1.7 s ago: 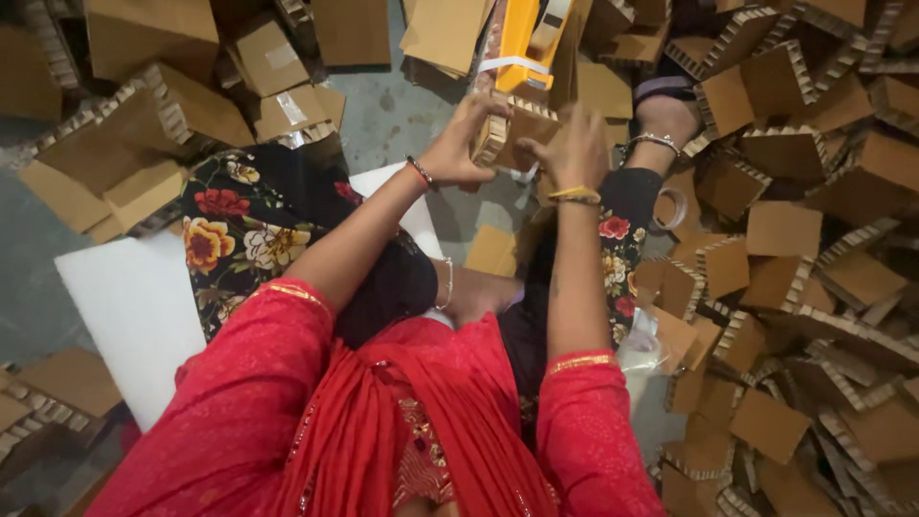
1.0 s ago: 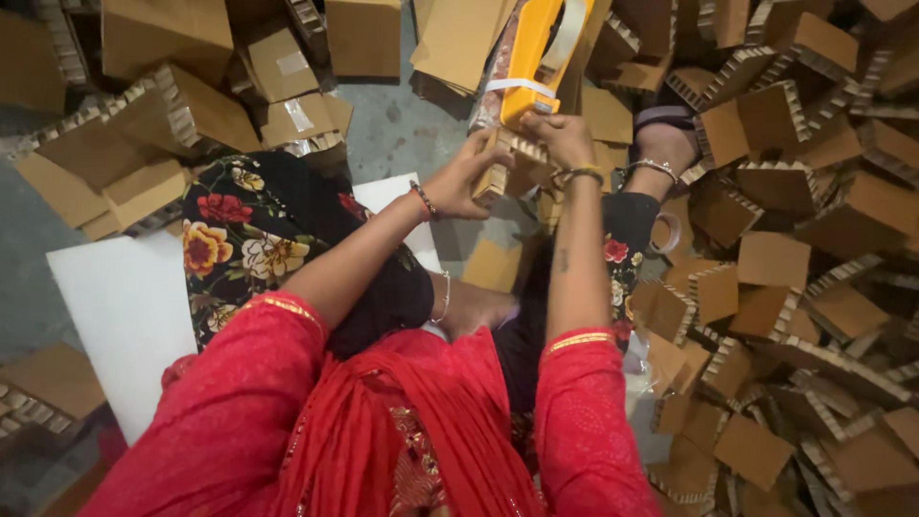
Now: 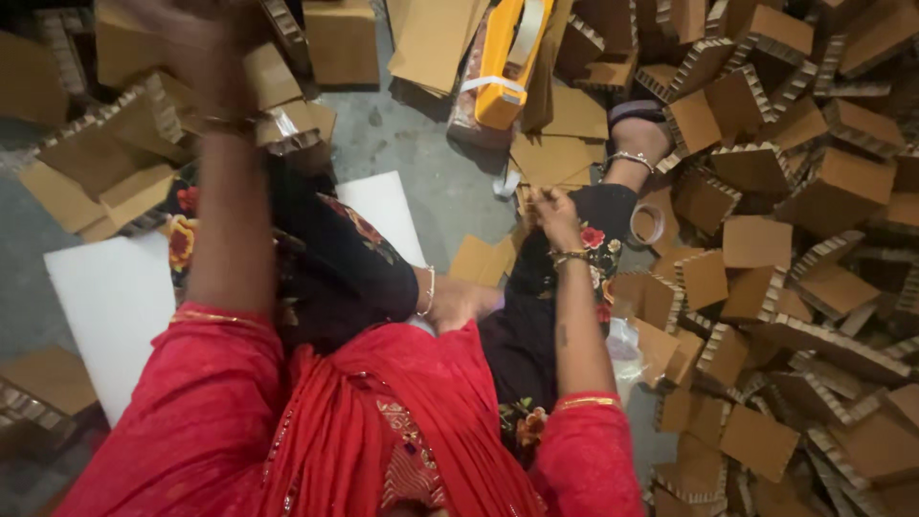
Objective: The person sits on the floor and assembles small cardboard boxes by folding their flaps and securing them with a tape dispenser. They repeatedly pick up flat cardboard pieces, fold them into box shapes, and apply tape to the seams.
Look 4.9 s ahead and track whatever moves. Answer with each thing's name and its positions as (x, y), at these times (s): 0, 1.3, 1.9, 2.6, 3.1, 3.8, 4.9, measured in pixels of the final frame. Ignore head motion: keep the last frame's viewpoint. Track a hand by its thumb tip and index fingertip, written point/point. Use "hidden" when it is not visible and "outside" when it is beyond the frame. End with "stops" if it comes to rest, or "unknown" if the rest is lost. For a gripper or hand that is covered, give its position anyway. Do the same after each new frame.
yellow tape dispenser strapped to a brick: (505, 65) (482, 72) (491, 60) (497, 61) (499, 66) (503, 72) (495, 68)
stack of flat cardboard sheets: (437, 40) (437, 40) (437, 40) (437, 40) (437, 40) (437, 40) outside
left hand: (293, 35)/outside (485, 154)/(452, 76) (473, 141)/(450, 78) (470, 141)/(453, 80) (471, 147)/(460, 85) (475, 155)/(462, 91) outside
right hand: (534, 189)/(531, 191) (521, 69)/(494, 19) (519, 57)/(493, 52) (519, 64)/(494, 53) (535, 38)/outside (522, 46)/(547, 6) (562, 221)/(566, 202)

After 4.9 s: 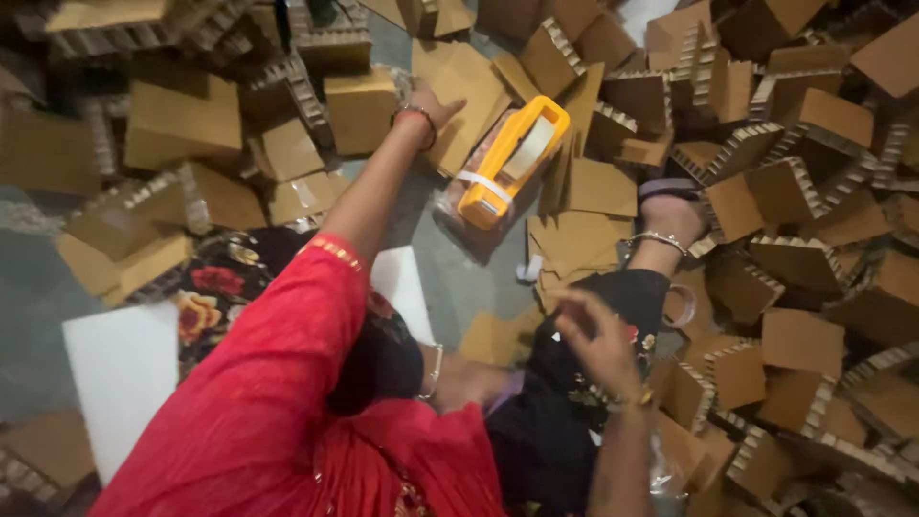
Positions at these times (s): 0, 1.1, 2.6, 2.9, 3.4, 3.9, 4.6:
yellow tape dispenser strapped to a brick: (510, 162) (510, 162) (510, 162) (510, 162) (512, 161) (539, 168) (525, 204)
stack of flat cardboard sheets: (462, 103) (360, 124) (477, 268) (474, 277) (486, 293) stops
left hand: (465, 101)/(419, 67) (275, 76)/(331, 65) (458, 297)/(469, 239) (471, 258)/(454, 254) (457, 215)/(455, 187) (473, 220)/(471, 215) (464, 294)/(457, 288)
right hand: (562, 318)/(566, 298) (493, 271)/(519, 243) (467, 297)/(490, 273) (478, 294)/(479, 281) (484, 310)/(488, 302) (479, 302)/(479, 295) (492, 277)/(505, 270)

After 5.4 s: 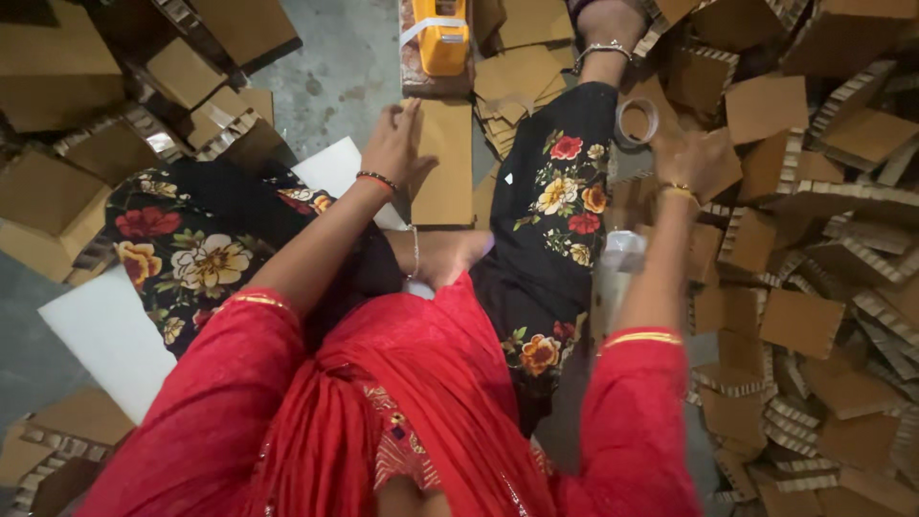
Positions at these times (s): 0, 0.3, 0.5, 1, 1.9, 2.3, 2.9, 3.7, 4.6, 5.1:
folded honeycomb cardboard piece: (709, 165) (694, 166) (721, 147) (408, 191) (428, 185) (441, 157) (431, 166) (425, 164) stops
single flat cardboard sheet: (517, 76) (517, 76) (517, 76) (517, 76) (517, 76) (526, 79) (576, 62) (453, 212) (438, 203) (438, 203)
curled white tape strip: (475, 124) (475, 124) (475, 124) (475, 124) (475, 124) (475, 124) (475, 124) (475, 124) (475, 124) (441, 197)
left hand: (434, 164)/(412, 101) (428, 163)/(418, 107) (425, 145)/(419, 103) (424, 146)/(418, 104) (435, 177)/(435, 151) (425, 149)/(440, 124) (424, 144)/(439, 125) (424, 147)/(434, 127) (437, 147)/(428, 124) (427, 143)/(431, 124)
right hand: (652, 142)/(690, 118) (681, 177)/(713, 159) (730, 172)/(746, 157) (459, 187)/(443, 154) (461, 178)/(446, 130) (530, 92)/(559, 51) (575, 84)/(642, 40) (464, 210)/(473, 166) (449, 165)/(466, 138) (461, 176)/(464, 169)

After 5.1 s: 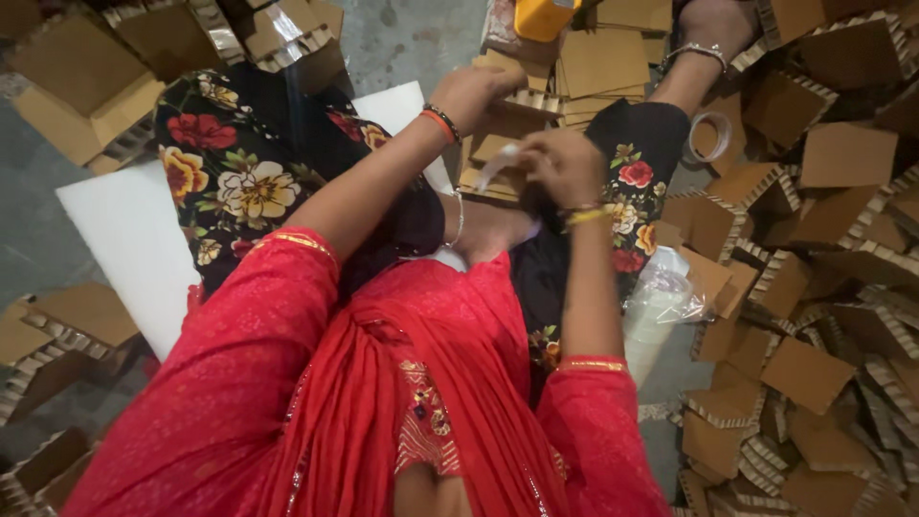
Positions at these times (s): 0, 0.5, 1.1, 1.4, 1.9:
curled white tape strip: (495, 165) (699, 223) (694, 328) hidden hidden
plastic-wrapped stack of tape rolls: (653, 313) (653, 313) (653, 313) (643, 331) (620, 343)
left hand: (503, 106)/(515, 87) (499, 111)/(511, 95) stops
right hand: (533, 151)/(538, 145) (736, 242)/(729, 235) (707, 318)/(717, 330) (661, 330)/(668, 327) (694, 326)/(728, 333)

